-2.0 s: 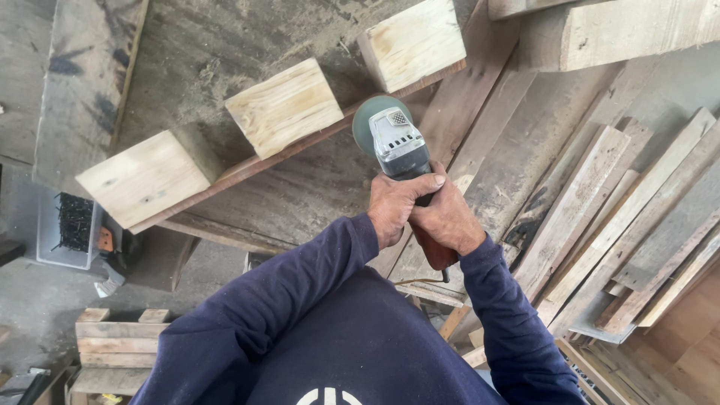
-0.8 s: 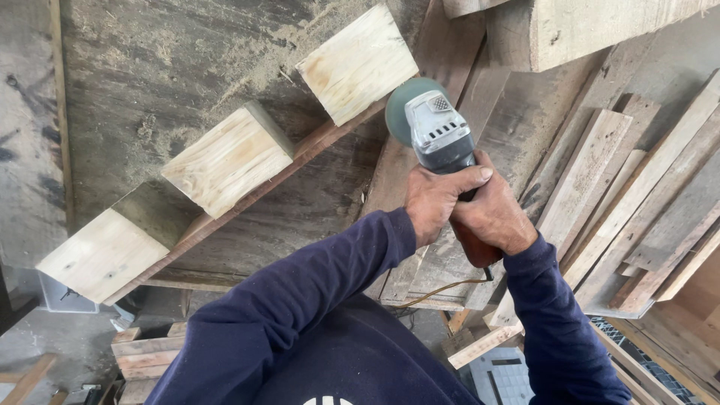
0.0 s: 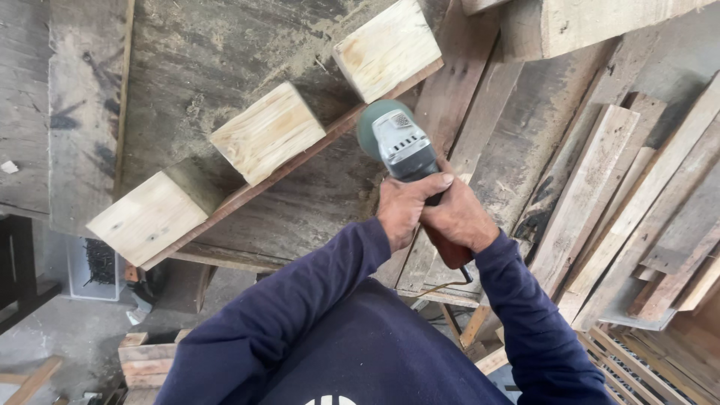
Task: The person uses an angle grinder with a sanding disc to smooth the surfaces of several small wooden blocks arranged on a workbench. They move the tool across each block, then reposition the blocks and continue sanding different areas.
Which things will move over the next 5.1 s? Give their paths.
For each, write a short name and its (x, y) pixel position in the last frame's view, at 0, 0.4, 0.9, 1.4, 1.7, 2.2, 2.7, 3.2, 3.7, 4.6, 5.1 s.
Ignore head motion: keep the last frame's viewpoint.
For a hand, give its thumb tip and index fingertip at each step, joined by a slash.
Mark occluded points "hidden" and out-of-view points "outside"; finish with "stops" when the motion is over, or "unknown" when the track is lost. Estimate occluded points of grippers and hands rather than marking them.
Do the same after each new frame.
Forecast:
orange and black angle grinder: (416, 174) (462, 145) (475, 237) (473, 310) (479, 324) (543, 362) (532, 360) (586, 348) (587, 332) (461, 351) (469, 345)
wooden plank with three pale sanded blocks: (271, 139) (271, 139) (271, 139) (292, 96) (298, 121) (590, 175) (711, 195) stops
wooden plank with three weathered blocks: (596, 23) (596, 23) (596, 23) (596, 23) (596, 23) (596, 23) (596, 23) outside outside (317, 124) (303, 124)
left hand: (443, 179)/(438, 169) (498, 149)/(489, 144) (358, 166)/(328, 137) (313, 150)/(299, 50) (318, 182)/(320, 62) (596, 218)/(629, 134) (674, 229)/(710, 192) outside (620, 14)/outside (240, 175)/(231, 146) (334, 167)/(279, 77)
right hand: (409, 210)/(425, 158) (449, 173)/(463, 140) (458, 249)/(472, 231) (458, 316)/(465, 302) (466, 328)/(472, 317) (538, 365)/(531, 350) (529, 360)/(517, 344) (582, 354)/(571, 327) (581, 340)/(571, 313) (443, 373)/(443, 332) (448, 367)/(455, 325)

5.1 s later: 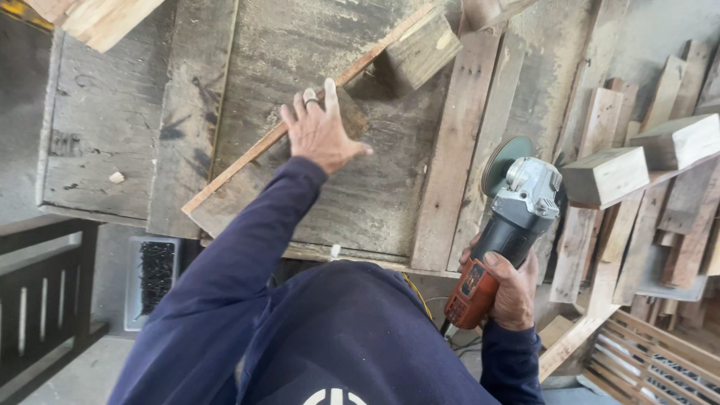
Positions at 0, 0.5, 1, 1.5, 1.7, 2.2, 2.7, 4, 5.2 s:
orange and black angle grinder: (503, 239) (521, 241) (495, 236) (486, 232) (481, 232) (449, 235) (586, 253) (268, 257) (286, 218)
wooden plank with three weathered blocks: (335, 107) (327, 83) (325, 117) (313, 127) (315, 134) (315, 134) (331, 124) (338, 140) (338, 140)
left hand: (360, 146)/(316, 76) (355, 115)/(323, 45) (347, 149)/(315, 86) (350, 155)/(310, 86) (333, 151)/(283, 104) (349, 177)/(297, 131) (445, 96)/(412, 22) (271, 247)/(273, 238) (289, 206)/(300, 203)
right hand: (490, 255)/(487, 234) (506, 262)/(500, 244) (486, 257)/(488, 231) (473, 255)/(474, 227) (467, 258)/(475, 221) (439, 269)/(437, 223) (571, 271)/(574, 243) (305, 296)/(292, 234) (311, 264)/(311, 201)

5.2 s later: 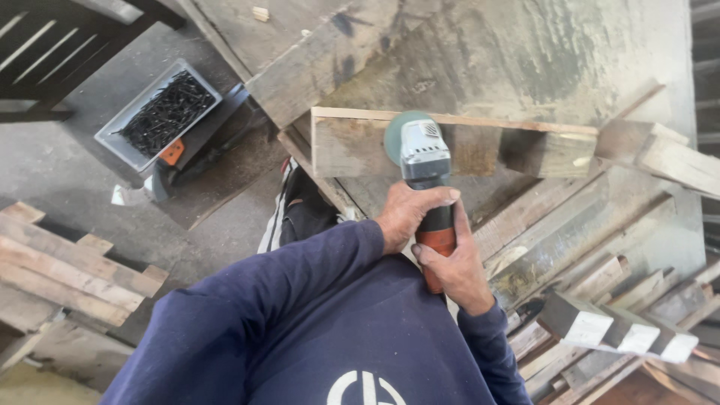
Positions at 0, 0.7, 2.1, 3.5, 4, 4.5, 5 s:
orange and black angle grinder: (428, 191) (385, 204) (368, 232) (479, 213) (609, 251) (681, 357) (695, 378)
wooden plank with three weathered blocks: (468, 146) (468, 146) (468, 146) (468, 146) (468, 146) (465, 129) (465, 124)
left hand: (453, 193)/(448, 191) (404, 202)/(406, 198) (387, 223)/(385, 215) (501, 210)/(494, 208) (602, 224)/(564, 187) (609, 202)/(670, 135) (596, 196)/(643, 139)
right hand: (418, 248)/(451, 195) (380, 263)/(412, 201) (374, 289)/(391, 217) (456, 260)/(496, 210) (558, 280)/(603, 251) (636, 366)/(662, 354) (646, 389)/(667, 376)

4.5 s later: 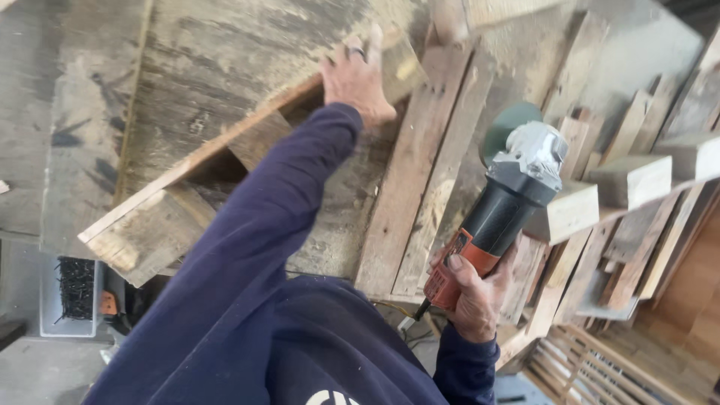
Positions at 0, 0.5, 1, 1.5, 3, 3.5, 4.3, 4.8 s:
orange and black angle grinder: (497, 214) (529, 221) (450, 242) (269, 262) (179, 264) (168, 315) (168, 296) (149, 304)
wooden plank with three weathered blocks: (259, 135) (251, 133) (261, 158) (245, 152) (197, 197) stops
left hand: (385, 107)/(366, 16) (380, 108)/(364, 32) (351, 160)/(310, 99) (194, 249)/(103, 203) (176, 258)/(197, 248) (169, 306)/(180, 289) (165, 285)/(182, 271) (143, 297)/(165, 282)
right hand: (453, 260)/(496, 217) (482, 271)/(519, 230) (415, 300)/(447, 239) (270, 329)/(283, 249) (202, 316)/(197, 245) (197, 363)/(185, 284) (180, 353)/(183, 273) (176, 353)/(168, 276)

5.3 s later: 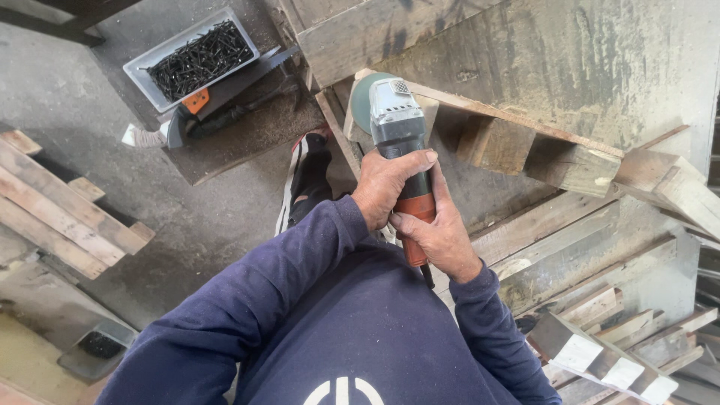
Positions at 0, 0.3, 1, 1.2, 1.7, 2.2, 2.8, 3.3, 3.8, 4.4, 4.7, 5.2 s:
orange and black angle grinder: (404, 163) (395, 179) (387, 190) (387, 170) (378, 174) (375, 200) (370, 184) (398, 210) (426, 199) (430, 191) (423, 183) (443, 180)
left hand: (427, 155)/(421, 150) (416, 170)/(416, 168) (405, 183)/(407, 179) (404, 161)/(410, 159) (395, 167)/(400, 166) (394, 194)/(395, 186) (390, 178)/(393, 183) (406, 213)/(410, 216) (438, 213)/(442, 207) (452, 199)/(445, 191) (445, 194)/(437, 185) (465, 189)/(457, 183)
right hand: (395, 216)/(430, 156) (390, 231)/(421, 168) (380, 243)/(412, 180) (381, 224)/(410, 157) (373, 231)/(405, 162) (372, 257)/(403, 188) (379, 250)/(396, 176) (389, 285)/(418, 207) (421, 269)/(446, 204) (420, 246)/(456, 191) (413, 244)/(447, 184) (428, 235)/(468, 183)

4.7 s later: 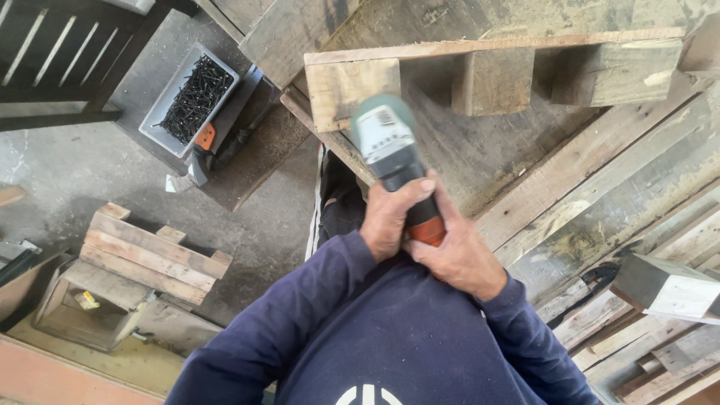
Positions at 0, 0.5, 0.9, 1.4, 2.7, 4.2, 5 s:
orange and black angle grinder: (403, 177) (427, 165) (429, 187) (430, 172) (426, 172) (423, 184) (414, 200)
left hand: (425, 182)/(423, 173) (451, 168)/(448, 162) (456, 179)/(452, 173) (454, 163)/(454, 162) (451, 175)/(450, 173) (444, 184)/(444, 175) (433, 199)/(431, 188)
right hand: (409, 245)/(434, 168) (426, 229)/(460, 158) (428, 246)/(455, 173) (428, 232)/(451, 164) (427, 239)/(453, 172) (421, 246)/(454, 172) (416, 257)/(441, 185)

